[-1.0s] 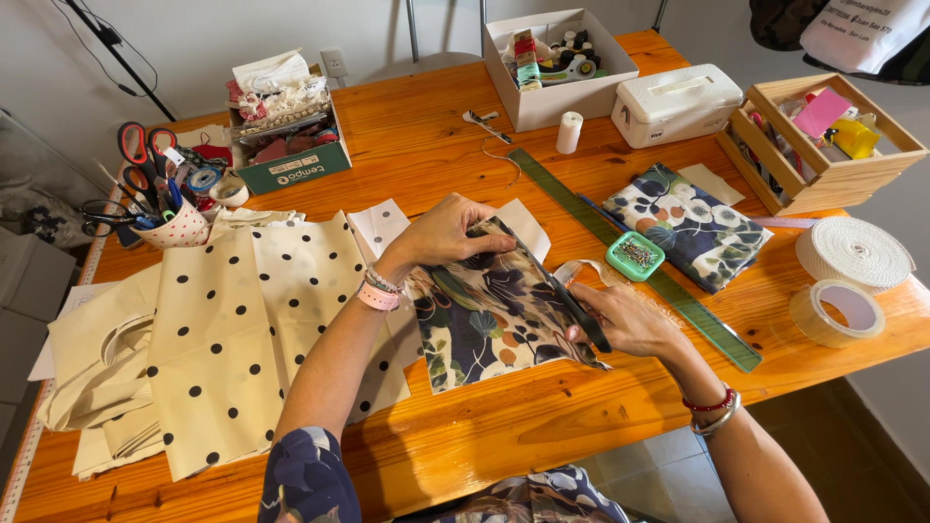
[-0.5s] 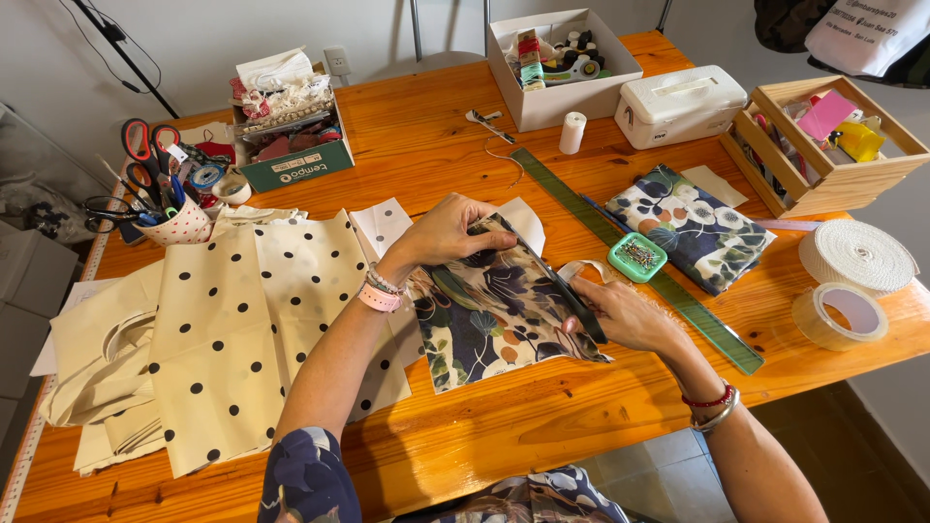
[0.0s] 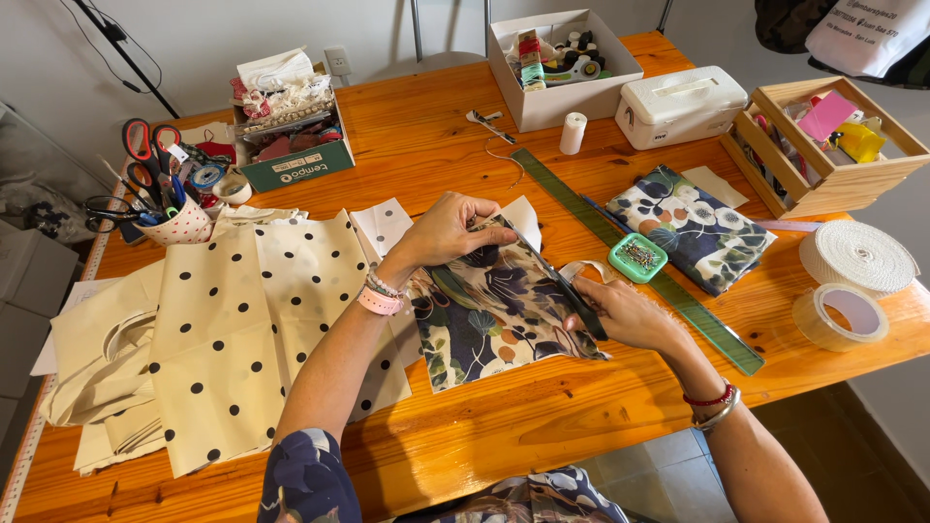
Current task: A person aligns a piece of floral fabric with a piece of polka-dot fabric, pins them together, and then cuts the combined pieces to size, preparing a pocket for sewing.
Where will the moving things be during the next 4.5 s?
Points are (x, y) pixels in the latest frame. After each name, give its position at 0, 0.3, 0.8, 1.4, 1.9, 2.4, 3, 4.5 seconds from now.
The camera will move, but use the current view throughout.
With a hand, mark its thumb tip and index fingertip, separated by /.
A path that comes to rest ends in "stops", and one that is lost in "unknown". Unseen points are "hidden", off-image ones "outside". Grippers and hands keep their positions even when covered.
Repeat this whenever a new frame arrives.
floral fabric pocket piece: (496, 311) (495, 313) (493, 315) (493, 317) (489, 308) (452, 245) (426, 224) (458, 268)
black-handled fabric scissors: (570, 293) (565, 288) (559, 281) (555, 271) (599, 254) (587, 298) stops
cream fabric offcut strip: (580, 266) (580, 266) (580, 266) (580, 266) (580, 266) (580, 266) (583, 271) (507, 275)
left hand: (517, 237)/(493, 245) (526, 243)/(498, 250) (524, 242)/(503, 247) (527, 245)/(507, 252) (494, 246)/(488, 252) (336, 182)/(345, 180) (408, 284)/(388, 271) (488, 259)/(524, 250)
right hand: (559, 324)/(583, 312) (553, 318)/(570, 302) (550, 310)/(572, 297) (550, 303)/(572, 294) (588, 289)/(603, 289) (602, 321)/(608, 304) (530, 310)/(518, 298) (491, 300)/(487, 291)

